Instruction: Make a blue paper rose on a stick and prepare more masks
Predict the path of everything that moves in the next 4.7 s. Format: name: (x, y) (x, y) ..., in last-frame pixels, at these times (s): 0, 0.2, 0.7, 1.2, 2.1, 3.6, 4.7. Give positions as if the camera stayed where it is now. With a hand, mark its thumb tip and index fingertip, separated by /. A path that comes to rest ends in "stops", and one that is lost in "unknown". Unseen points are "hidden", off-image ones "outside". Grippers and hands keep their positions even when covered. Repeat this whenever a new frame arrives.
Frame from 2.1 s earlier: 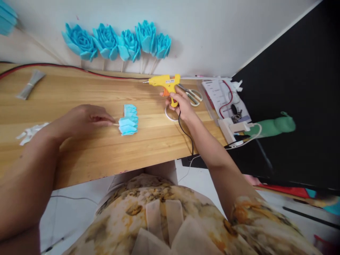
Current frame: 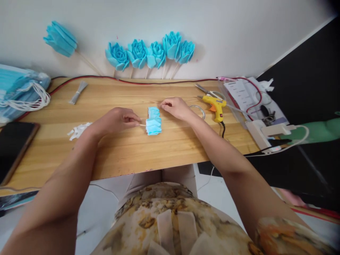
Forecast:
left hand: (139, 123)/(140, 123) (138, 123)/(139, 123) (139, 124)/(139, 124) (140, 121)/(139, 124) (141, 118)/(141, 121) (143, 122)/(144, 122) (144, 121)/(149, 122)
right hand: (162, 106)/(158, 109) (161, 109)/(159, 111) (161, 110)/(159, 111) (161, 103)/(161, 106) (161, 97)/(165, 100) (160, 99)/(164, 103) (159, 116)/(153, 98)

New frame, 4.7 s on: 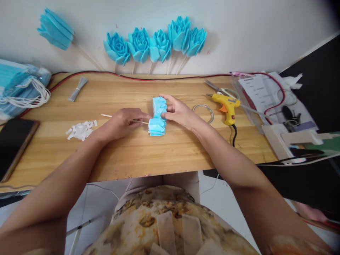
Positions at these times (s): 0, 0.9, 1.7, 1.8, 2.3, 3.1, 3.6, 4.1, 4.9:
blue rose on a wooden stick: (157, 123) (160, 125) (165, 127) (165, 126) (163, 125) (159, 121) (157, 122) (156, 121) (155, 117)
left hand: (144, 122)/(150, 122) (148, 125)/(155, 128) (152, 128)/(157, 129) (153, 128)/(158, 129) (151, 125)/(157, 129) (146, 121)/(154, 126) (145, 121)/(151, 124) (143, 120)/(148, 123) (140, 116)/(145, 122)
right hand: (161, 116)/(156, 96) (161, 113)/(159, 92) (163, 110)/(161, 92) (163, 110)/(161, 91) (163, 110)/(160, 90) (161, 113)/(155, 90) (158, 116)/(152, 97) (158, 113)/(152, 98) (159, 105)/(160, 111)

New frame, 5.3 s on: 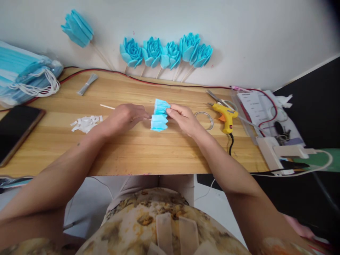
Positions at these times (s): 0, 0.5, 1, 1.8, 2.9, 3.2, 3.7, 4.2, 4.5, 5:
blue rose on a wooden stick: (159, 120) (159, 120) (156, 123) (154, 123) stops
left hand: (146, 117)/(148, 124) (146, 117)/(148, 123) (147, 118)/(148, 123) (146, 119)/(147, 121) (150, 119)/(150, 118) stops
right hand: (165, 109)/(169, 118) (162, 112)/(166, 120) (160, 115)/(169, 122) (159, 117)/(166, 124) (158, 120)/(155, 118) (164, 112)/(158, 106) (165, 112)/(162, 112) (165, 111)/(164, 114) (163, 113)/(162, 116) (160, 116)/(158, 119)

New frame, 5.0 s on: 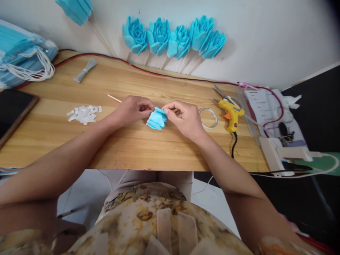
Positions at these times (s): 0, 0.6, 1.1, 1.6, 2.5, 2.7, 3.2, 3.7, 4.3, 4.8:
left hand: (153, 112)/(152, 114) (153, 113)/(152, 114) (152, 112)/(152, 114) (152, 112)/(152, 114) (156, 113)/(151, 114) (155, 114)/(151, 116) (155, 115)/(151, 117) (155, 112)/(151, 114) (157, 112)/(152, 114) (158, 121)/(157, 124)
right hand: (164, 110)/(161, 113) (163, 113)/(159, 115) (162, 113)/(159, 116) (162, 113)/(161, 122) (161, 113)/(160, 122) (162, 112)/(160, 120) (161, 113)/(161, 122) (165, 116)/(160, 115) (164, 119)/(162, 119) (164, 116)/(164, 120)

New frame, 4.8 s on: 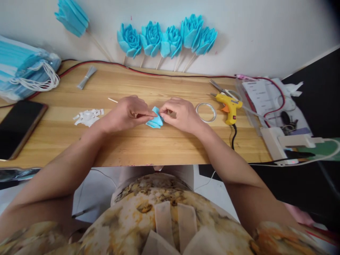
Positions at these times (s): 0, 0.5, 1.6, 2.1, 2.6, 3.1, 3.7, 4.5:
blue rose on a wooden stick: (156, 119) (157, 119) (157, 118) (153, 89) (155, 89) (159, 94) (151, 87) (191, 64)
left hand: (156, 118)/(155, 121) (156, 121)/(155, 122) (149, 115)/(150, 118) (142, 96)/(142, 99) (145, 98)/(140, 101) (155, 110)/(152, 95) (148, 96)/(140, 103) (165, 159)/(163, 161)

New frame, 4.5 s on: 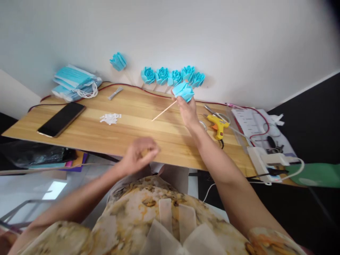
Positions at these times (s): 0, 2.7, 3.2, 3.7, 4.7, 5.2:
blue rose on a wooden stick: (183, 92) (153, 89) (151, 92) (154, 89) (156, 93) (159, 90)
right hand: (177, 97)/(179, 85) (148, 104)/(144, 71) (146, 105)/(140, 77) (148, 102)/(146, 74) (152, 105)/(159, 58) (147, 99)/(159, 60)

